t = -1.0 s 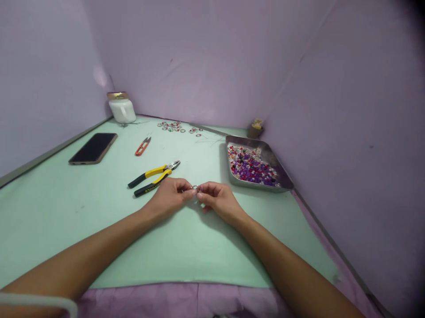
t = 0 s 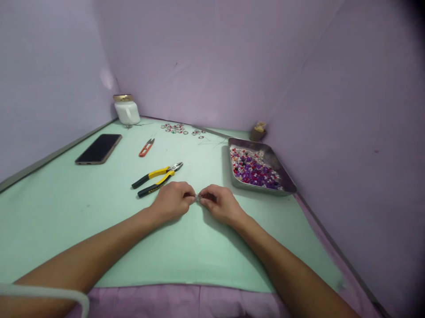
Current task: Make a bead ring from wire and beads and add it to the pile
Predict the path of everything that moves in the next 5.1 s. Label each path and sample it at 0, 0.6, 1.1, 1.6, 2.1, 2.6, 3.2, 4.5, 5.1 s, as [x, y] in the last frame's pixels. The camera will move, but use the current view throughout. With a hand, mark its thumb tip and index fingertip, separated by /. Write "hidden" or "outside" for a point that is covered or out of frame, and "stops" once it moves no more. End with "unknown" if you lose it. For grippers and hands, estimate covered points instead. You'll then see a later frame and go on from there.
beaded wire ring: [197, 198] [199, 192] [198, 197] [197, 197] [199, 198] [198, 185] [198, 190] [203, 189] [211, 176]
left hand: [194, 197]/[195, 200] [199, 193]/[198, 194] [195, 198]/[196, 200] [195, 198]/[198, 198] [194, 197]/[198, 201] [196, 188]/[195, 196] [196, 185]/[196, 184] [182, 179]/[184, 175] [157, 186]/[161, 184]
right hand: [203, 200]/[198, 195] [198, 196]/[200, 198] [200, 200]/[197, 197] [203, 201]/[200, 201] [204, 200]/[201, 202] [206, 189]/[201, 184] [201, 194]/[199, 184] [202, 194]/[202, 193] [216, 179]/[214, 180]

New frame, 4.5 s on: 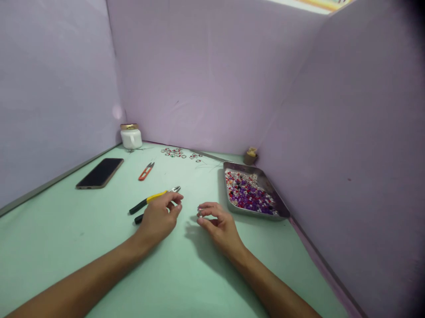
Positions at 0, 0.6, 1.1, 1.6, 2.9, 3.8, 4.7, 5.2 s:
beaded wire ring: [200, 215] [208, 202] [219, 197] [217, 201] [209, 203] [194, 222] [189, 230] [186, 238]
yellow and black pliers: [156, 198] [164, 201] [187, 223] [189, 224] [161, 189] [151, 195] stops
left hand: [180, 205]/[182, 200] [155, 211]/[159, 209] [169, 242]/[190, 234] [170, 243]/[190, 236] [158, 201]/[159, 200] [191, 217]/[191, 217] [189, 225]/[191, 228] [189, 229]/[188, 232]
right hand: [199, 220]/[198, 219] [211, 206]/[210, 206] [219, 204]/[218, 203] [216, 209]/[216, 208] [214, 205]/[212, 206] [196, 224]/[195, 226] [193, 229]/[193, 233] [191, 236]/[192, 240]

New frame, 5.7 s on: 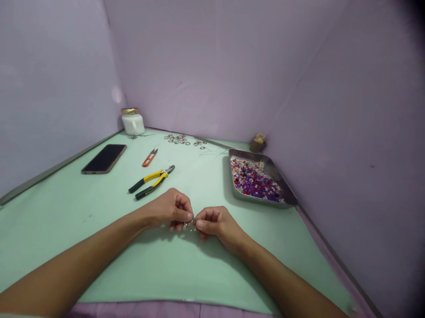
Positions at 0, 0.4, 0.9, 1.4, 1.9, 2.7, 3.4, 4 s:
beaded wire ring: [190, 224] [193, 223] [198, 209] [196, 215] [198, 220] [204, 239] [199, 211] [200, 214]
left hand: [193, 219]/[190, 222] [190, 218]/[192, 223] [194, 203]/[196, 206] [200, 215]/[200, 213] [196, 215]/[202, 214] [194, 231]/[202, 239] [195, 212]/[199, 213] [196, 212]/[196, 218]
right hand: [195, 224]/[197, 226] [195, 223]/[197, 225] [203, 210]/[202, 213] [201, 215]/[201, 221] [201, 221]/[199, 228] [209, 233]/[206, 243] [204, 213]/[199, 214] [204, 215]/[200, 217]

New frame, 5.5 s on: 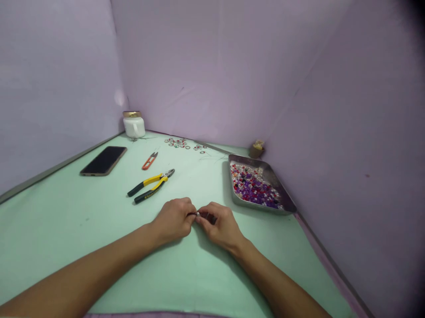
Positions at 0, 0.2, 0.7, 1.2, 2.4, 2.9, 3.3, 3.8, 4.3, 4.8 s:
beaded wire ring: [198, 215] [196, 215] [208, 201] [202, 210] [204, 207] [202, 211] [203, 212] [204, 204] [208, 201] [200, 203]
left hand: [193, 215]/[197, 220] [192, 216]/[194, 221] [201, 210]/[203, 204] [198, 214]/[199, 214] [197, 213]/[202, 205] [197, 215]/[200, 217] [198, 213]/[200, 214] [198, 207]/[198, 205] [199, 204]/[199, 210] [198, 204]/[195, 212]
right hand: [199, 219]/[198, 217] [200, 218]/[198, 220] [208, 204]/[208, 207] [204, 212]/[202, 205] [206, 208]/[206, 208] [201, 216]/[202, 209] [203, 214]/[203, 208] [205, 206]/[203, 206] [209, 197]/[207, 199] [200, 203]/[200, 201]

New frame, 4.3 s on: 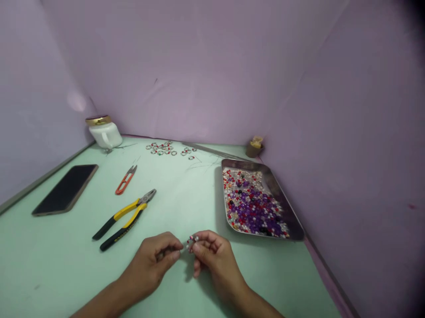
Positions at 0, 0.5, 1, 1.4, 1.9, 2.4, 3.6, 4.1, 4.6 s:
beaded wire ring: [192, 244] [182, 250] [187, 250] [184, 247] [188, 250] [188, 252] [188, 261] [184, 262] [183, 268]
left hand: [181, 250]/[182, 255] [179, 253]/[176, 262] [183, 257]/[184, 255] [182, 245]/[180, 255] [182, 258]/[184, 256] [182, 257]/[184, 260] [181, 262]/[182, 266] [183, 268]/[181, 277] [184, 274]/[181, 281]
right hand: [192, 245]/[192, 240] [180, 257]/[182, 244] [189, 250]/[191, 244] [186, 253]/[188, 239] [189, 256]/[186, 241] [191, 258]/[191, 242] [185, 265]/[188, 261] [183, 272]/[187, 271] [184, 275]/[188, 277]

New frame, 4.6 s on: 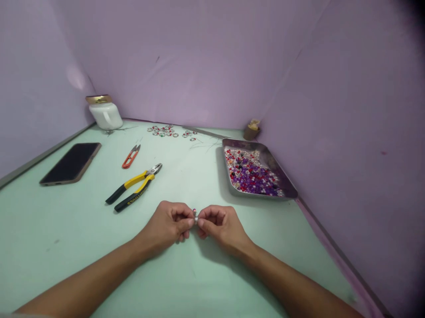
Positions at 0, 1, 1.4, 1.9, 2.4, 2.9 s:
left hand: [197, 221]/[194, 227] [193, 216]/[193, 219] [191, 218]/[192, 218] [191, 219]/[197, 218] [193, 220]/[192, 224] [188, 225]/[191, 229]
right hand: [197, 222]/[200, 224] [198, 214]/[200, 214] [199, 223]/[197, 220] [196, 225]/[197, 223] [199, 220]/[195, 216] [199, 224]/[192, 225]

